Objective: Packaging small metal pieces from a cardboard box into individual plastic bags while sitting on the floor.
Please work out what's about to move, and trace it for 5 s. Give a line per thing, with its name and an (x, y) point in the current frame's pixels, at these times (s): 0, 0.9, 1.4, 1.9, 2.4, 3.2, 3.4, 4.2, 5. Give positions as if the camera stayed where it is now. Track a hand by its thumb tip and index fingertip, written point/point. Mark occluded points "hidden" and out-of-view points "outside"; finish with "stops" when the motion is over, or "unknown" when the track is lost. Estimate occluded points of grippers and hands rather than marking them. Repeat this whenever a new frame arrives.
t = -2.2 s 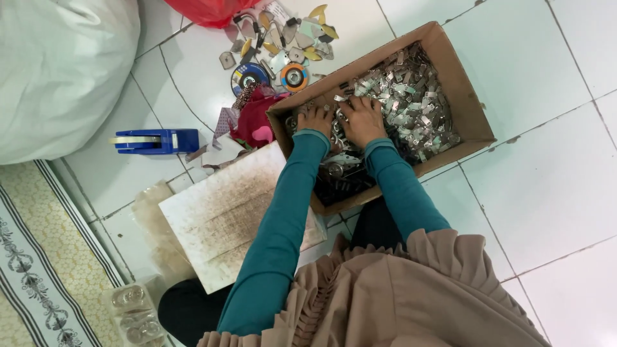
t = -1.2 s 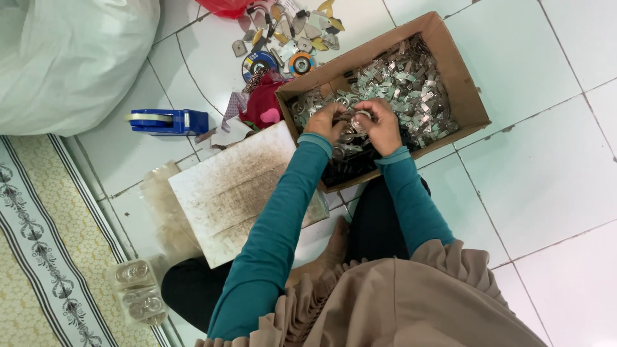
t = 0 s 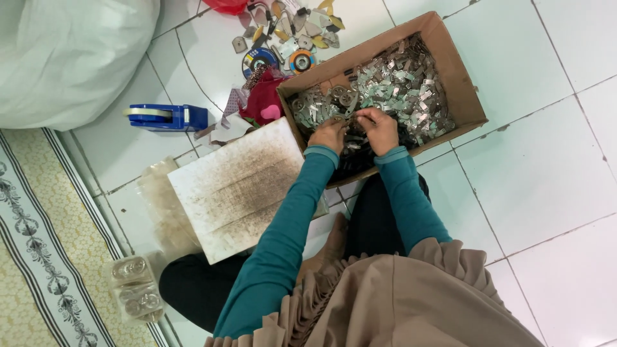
round silver metal piece: (349, 116) (268, 153) (228, 168) stops
round silver metal piece: hidden hidden hidden hidden (338, 128) (287, 158) (259, 183) (235, 179) (234, 183)
left hand: (345, 128)/(344, 123) (270, 153)/(263, 139) (230, 173)/(225, 163) (310, 134)/(314, 119) (327, 143)/(328, 128) (279, 158)/(284, 150) (256, 178)/(256, 171) (231, 184)/(227, 178) (333, 151)/(334, 148)
right hand: (358, 117)/(356, 111) (274, 149)/(271, 142) (233, 158)/(229, 150) (317, 119)/(316, 110) (341, 134)/(339, 122) (296, 159)/(296, 152) (268, 183)/(262, 177) (246, 171)/(241, 167) (342, 146)/(339, 136)

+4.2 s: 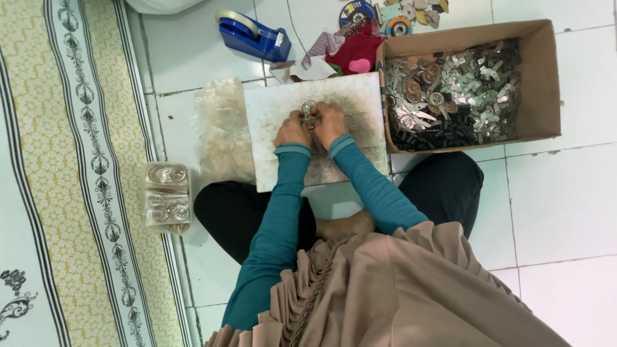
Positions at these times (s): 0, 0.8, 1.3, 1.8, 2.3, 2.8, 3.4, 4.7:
round silver metal piece: hidden hidden (418, 123) (431, 107) (389, 111) (315, 134) stops
left hand: (303, 124)/(301, 117) (397, 128)/(397, 126) (402, 124)/(407, 112) (422, 109)/(422, 105) (381, 112)/(376, 110) (310, 137)/(304, 138) (308, 139)/(299, 139) (411, 108)/(414, 100)
right hand: (317, 118)/(314, 112) (416, 123)/(417, 113) (422, 118)/(426, 113) (433, 109)/(440, 99) (392, 112)/(397, 101) (317, 133)/(315, 125) (317, 134)/(321, 118) (426, 97)/(427, 99)

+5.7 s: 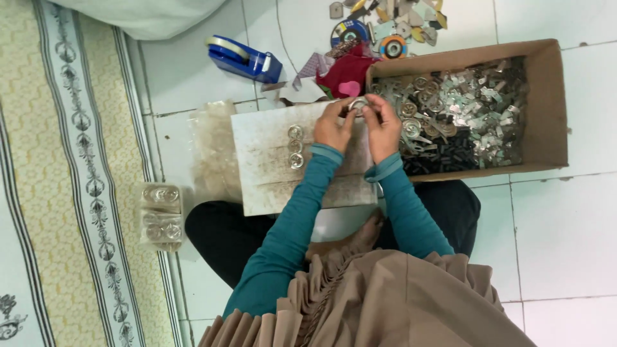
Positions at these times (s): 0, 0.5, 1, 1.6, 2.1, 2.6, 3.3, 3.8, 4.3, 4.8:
round silver metal piece: (359, 106) (292, 121) stops
round silver metal piece: hidden hidden hidden hidden (411, 137) (364, 150) (294, 174) stops
left hand: (354, 110)/(353, 97) (290, 125)/(289, 117) (340, 111)/(342, 105) (399, 143)/(404, 133) (408, 133)/(411, 125) (368, 153)/(369, 139) (295, 171)/(292, 162) (364, 149)/(375, 141) (400, 139)/(405, 127) (408, 139)/(411, 113)
right hand: (366, 107)/(369, 95) (295, 117)/(297, 111) (355, 106)/(358, 99) (412, 138)/(416, 130) (410, 138)/(416, 128) (370, 149)/(377, 136) (296, 169)/(292, 156) (384, 139)/(383, 130) (436, 111)/(434, 98) (418, 110)/(412, 91)

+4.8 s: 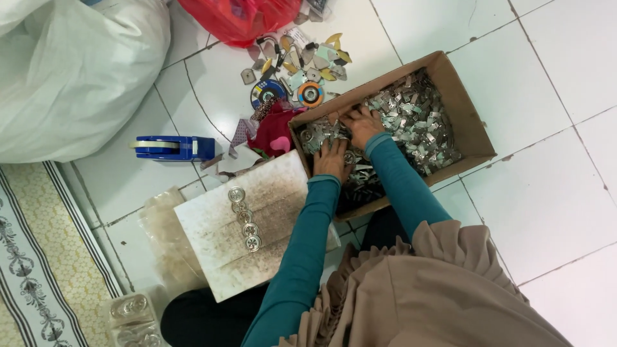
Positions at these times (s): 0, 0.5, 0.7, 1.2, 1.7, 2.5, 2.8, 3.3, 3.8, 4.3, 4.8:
round silver metal piece: hidden hidden (358, 157) (332, 164) (242, 187) (248, 186) stops
round silver metal piece: hidden hidden hidden hidden hidden hidden hidden (345, 158) (265, 200) (250, 198) (250, 203)
left hand: (351, 165)/(345, 141) (347, 162)/(347, 152) (351, 159)/(356, 154) (331, 166)/(331, 159) (244, 193)/(237, 190) (325, 159)/(326, 152) (344, 172)/(346, 158) (347, 162)/(345, 154) (265, 196)/(259, 193) (250, 199)/(243, 196) (299, 174)/(294, 164)
right hand: (351, 134)/(340, 119) (354, 150)/(348, 145) (362, 152)/(352, 146) (335, 163)/(337, 156) (246, 183)/(245, 177) (330, 145)/(326, 139) (356, 165)/(356, 150) (349, 157)/(347, 152) (271, 195)/(267, 188) (255, 190)/(253, 184) (301, 171)/(298, 166)

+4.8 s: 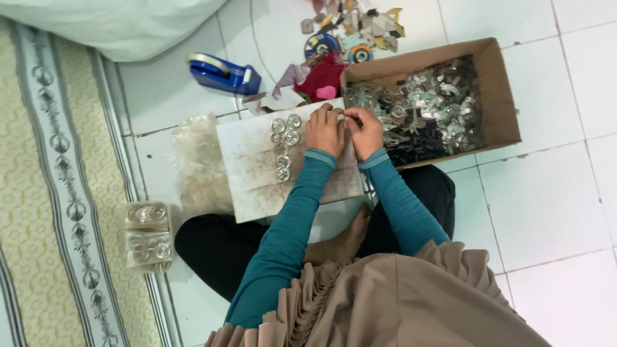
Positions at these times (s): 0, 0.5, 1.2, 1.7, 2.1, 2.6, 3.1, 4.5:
round silver metal piece: hidden hidden (393, 112) (334, 139) (294, 153) stops
left hand: (342, 122)/(340, 112) (383, 133)/(385, 121) (384, 121)/(388, 103) (328, 146)/(325, 134) (293, 160)/(288, 152) (303, 152)/(305, 144) (387, 134)/(393, 126) (385, 121)/(383, 116)
right hand: (346, 118)/(345, 112) (413, 116)/(414, 111) (398, 109)/(397, 110) (341, 142)/(341, 132) (300, 150)/(299, 143) (315, 140)/(314, 136) (408, 121)/(410, 116) (397, 126)/(398, 122)

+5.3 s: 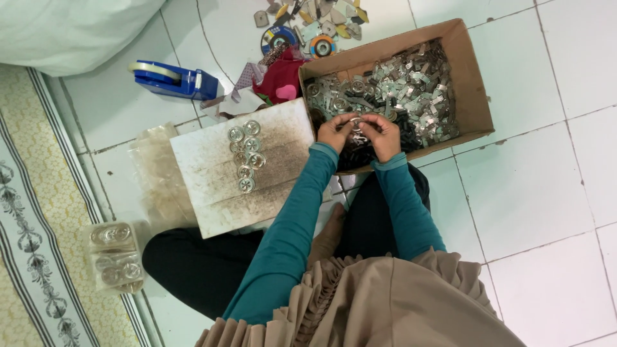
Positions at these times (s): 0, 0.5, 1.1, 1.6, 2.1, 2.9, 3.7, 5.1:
round silver metal piece: (356, 124) (299, 156) (261, 173) stops
round silver metal piece: hidden hidden hidden hidden (350, 135) (289, 193) (265, 179) (263, 188)
left hand: (355, 122)/(356, 113) (294, 158)/(292, 149) (257, 180)/(250, 172) (342, 138)/(349, 130) (338, 146)/(339, 149) (288, 196)/(278, 175) (259, 194)/(257, 180) (239, 190)/(242, 179)
right hand: (359, 123)/(361, 115) (301, 156)/(303, 147) (259, 171)/(261, 161) (353, 126)/(355, 121) (352, 138)/(350, 130) (301, 196)/(298, 187) (267, 173)/(270, 168) (273, 150)/(259, 124)

